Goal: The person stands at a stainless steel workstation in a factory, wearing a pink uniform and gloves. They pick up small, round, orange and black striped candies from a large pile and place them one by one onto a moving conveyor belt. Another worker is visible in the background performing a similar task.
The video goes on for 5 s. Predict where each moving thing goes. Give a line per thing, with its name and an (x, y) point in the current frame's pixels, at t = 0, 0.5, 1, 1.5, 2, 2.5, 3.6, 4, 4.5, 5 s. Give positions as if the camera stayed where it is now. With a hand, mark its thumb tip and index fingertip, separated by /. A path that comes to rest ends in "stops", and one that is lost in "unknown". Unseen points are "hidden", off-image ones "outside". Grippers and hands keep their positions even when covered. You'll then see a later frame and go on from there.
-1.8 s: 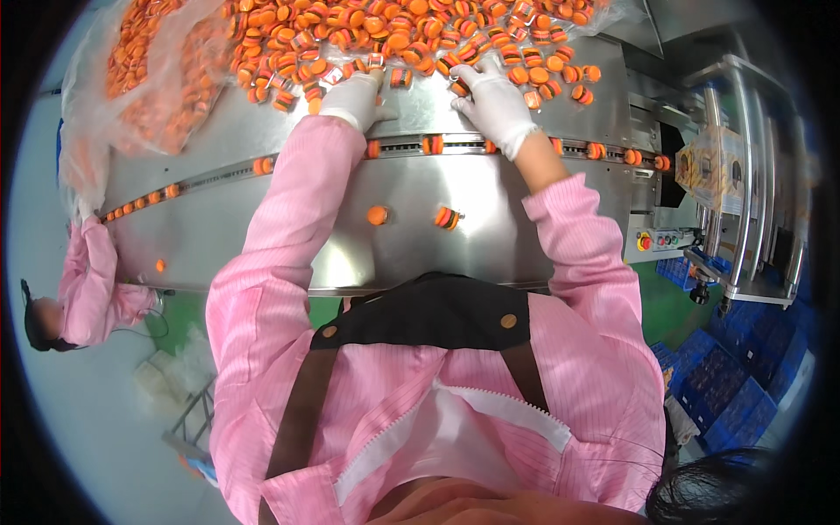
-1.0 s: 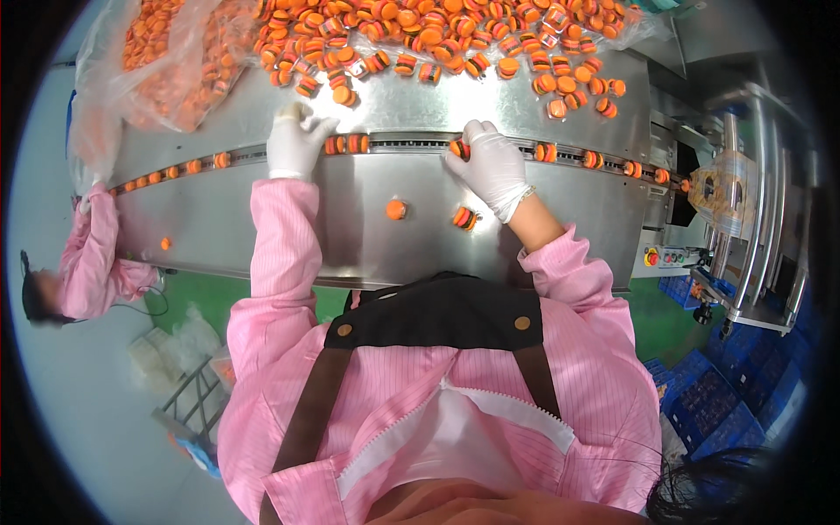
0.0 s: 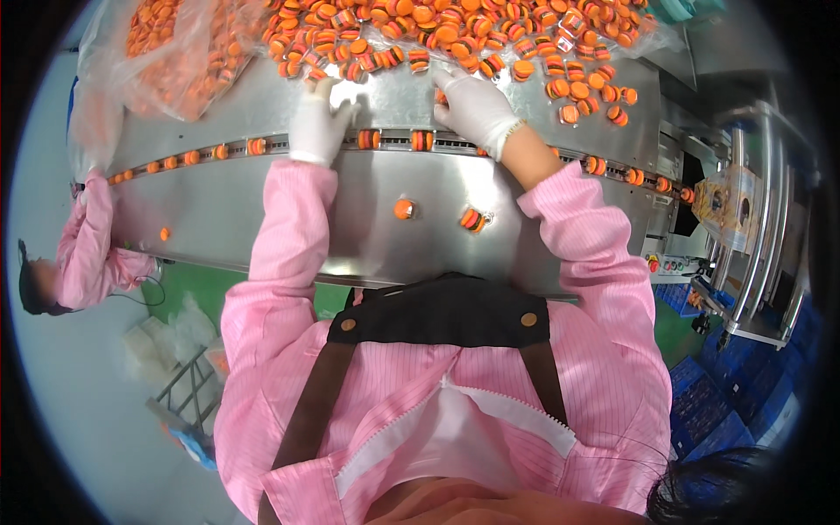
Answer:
orange striped burger candy: (441, 97) (499, 184) (496, 180) (497, 179) (496, 182) (497, 182) (489, 183) (489, 181) (495, 177) (495, 178)
orange striped burger candy: hidden (352, 85) (317, 154) (328, 160) (340, 162) (346, 168) hidden hidden hidden hidden
left hand: (351, 102)/(341, 85) (355, 93)/(353, 73) (312, 163)/(313, 134) (321, 163)/(321, 146) (335, 166)/(336, 149) (339, 168)/(343, 153) (358, 134)/(340, 120) (419, 205)/(418, 181) (415, 199)/(418, 177) (408, 190)/(407, 176)
right hand: (437, 105)/(441, 89) (493, 193)/(496, 172) (488, 188)/(497, 170) (489, 189)/(498, 168) (488, 191)/(497, 172) (488, 188)/(497, 171) (482, 193)/(488, 170) (482, 194)/(491, 167) (486, 190)/(497, 162) (487, 187)/(498, 162)

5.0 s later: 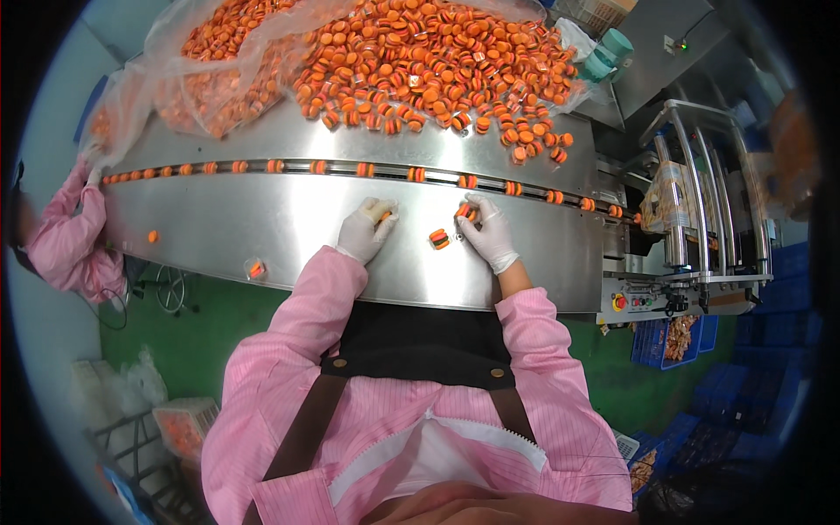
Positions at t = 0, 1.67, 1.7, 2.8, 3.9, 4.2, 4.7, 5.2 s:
orange striped burger candy: hidden hidden hidden (352, 107) (328, 168) hidden hidden hidden
left hand: (394, 218)/(394, 207) (349, 62)/(371, 58) (349, 62)/(370, 59) (341, 94)/(361, 90) (342, 193)/(340, 168) (348, 202)/(349, 179) (349, 209)/(350, 192) (352, 211)/(352, 199)
right hand: (460, 219)/(467, 199) (455, 230)/(462, 212) (455, 230)/(462, 212) (459, 221)/(464, 207) (464, 214)/(464, 207) (496, 171)/(483, 174) (469, 57)/(474, 77) (462, 46)/(461, 72)

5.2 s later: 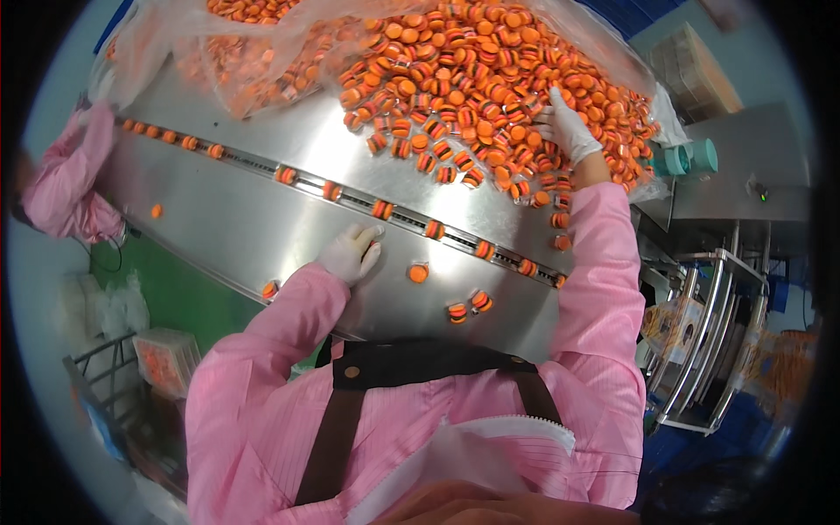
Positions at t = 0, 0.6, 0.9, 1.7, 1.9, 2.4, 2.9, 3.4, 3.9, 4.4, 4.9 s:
orange striped burger candy: hidden hidden hidden hidden hidden (419, 192) (356, 229) (350, 241) (356, 247) (338, 216) hidden
orange striped burger candy: hidden hidden hidden hidden hidden hidden (532, 224) (498, 258) (498, 293) stops
green-topped burger candy: hidden hidden hidden hidden (458, 195) (458, 195) (458, 195) (458, 195) (477, 191) (497, 186) (520, 301)
left hand: (377, 247)/(379, 231) (376, 248)/(380, 232) (376, 248)/(377, 234) (409, 226)/(394, 199) (418, 221)/(408, 193) (423, 203)/(424, 181) (369, 236)/(372, 211) (358, 244)/(361, 227) (364, 252)/(365, 238) (335, 219)/(338, 205) (328, 169)/(319, 167)
right hand: (551, 87)/(536, 109) (547, 78)/(539, 96) (536, 81)/(516, 82) (459, 84)/(445, 88) (447, 85)/(438, 89) (494, 77)/(493, 73) (534, 227)/(525, 206) (484, 269)/(492, 249) (457, 182)/(469, 171) (479, 185)/(490, 177) (513, 294)/(520, 292)

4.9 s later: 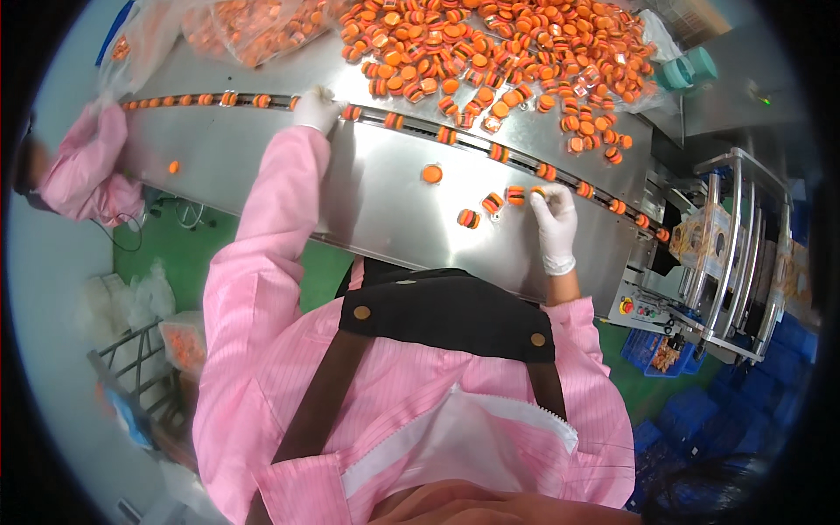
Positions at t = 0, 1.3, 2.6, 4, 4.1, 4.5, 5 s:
green-topped burger candy: (538, 194) (456, 213) (456, 220) (438, 224) (410, 202) (349, 194) (362, 196)
left hand: (340, 102)/(331, 102) (343, 187)/(347, 183) (448, 235)/(453, 202) (444, 230)/(446, 209) (415, 207)/(415, 187) (358, 194)/(353, 182) (371, 199)/(363, 185)
right hand: (532, 196)/(538, 194) (457, 216)/(452, 204) (447, 224)/(458, 217) (446, 229)/(433, 210) (458, 190)/(451, 170) (447, 124)/(440, 106) (470, 94)/(471, 84)

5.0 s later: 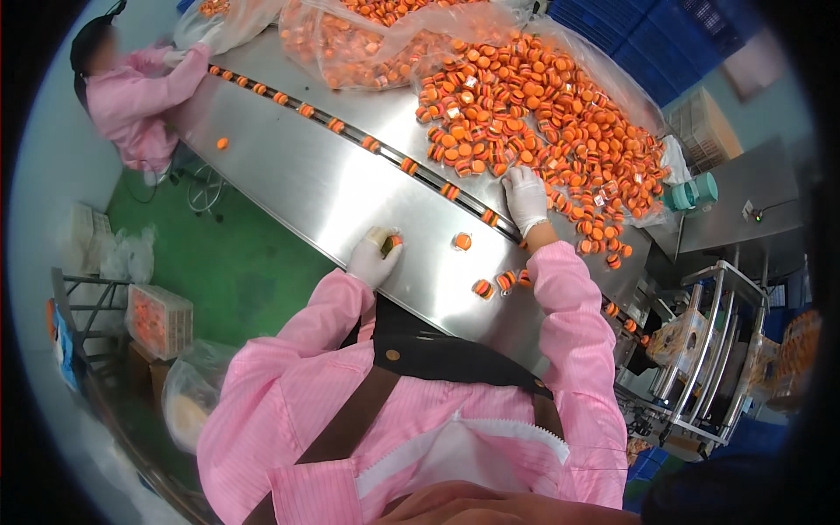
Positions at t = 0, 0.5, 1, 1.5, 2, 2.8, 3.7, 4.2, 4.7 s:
green-topped burger candy: (392, 241) (407, 246) (419, 269) hidden hidden (428, 262) stops
orange striped burger candy: hidden (549, 249) (558, 295) stops
left hand: (398, 248)/(395, 233) (393, 244)/(393, 230) (386, 243)/(389, 229) (387, 244)/(393, 232) (386, 244)/(392, 232) (394, 250)/(401, 238) (405, 230)/(395, 203) (443, 163)/(447, 139) (439, 148)/(437, 132)
right hand: (506, 181)/(509, 173) (538, 253)/(553, 240) (549, 293)/(559, 291) (549, 293)/(564, 289) (548, 293)/(561, 288) (554, 300)/(570, 289) (553, 299)/(564, 290) stops

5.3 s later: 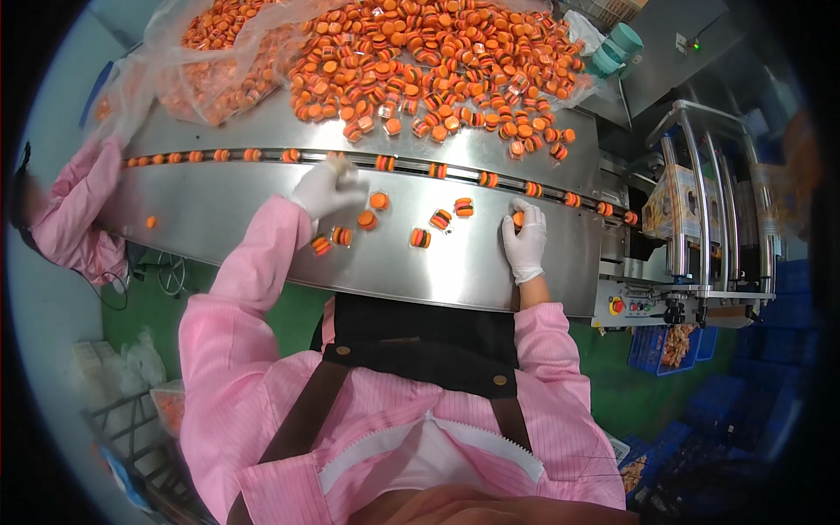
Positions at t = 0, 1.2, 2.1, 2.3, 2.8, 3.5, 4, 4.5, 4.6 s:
orange striped burger candy: hidden hidden (386, 176) (390, 249) stops
orange striped burger candy: hidden hidden hidden hidden (436, 134) (408, 170) (403, 236) stops
left hand: (358, 195)/(353, 170) (341, 212)/(346, 179) (379, 178)/(380, 160) (381, 221)/(387, 190) (443, 146)/(438, 114) (414, 184)/(409, 167) (409, 152)/(394, 124) (409, 136)/(397, 122) (401, 134)/(399, 127)

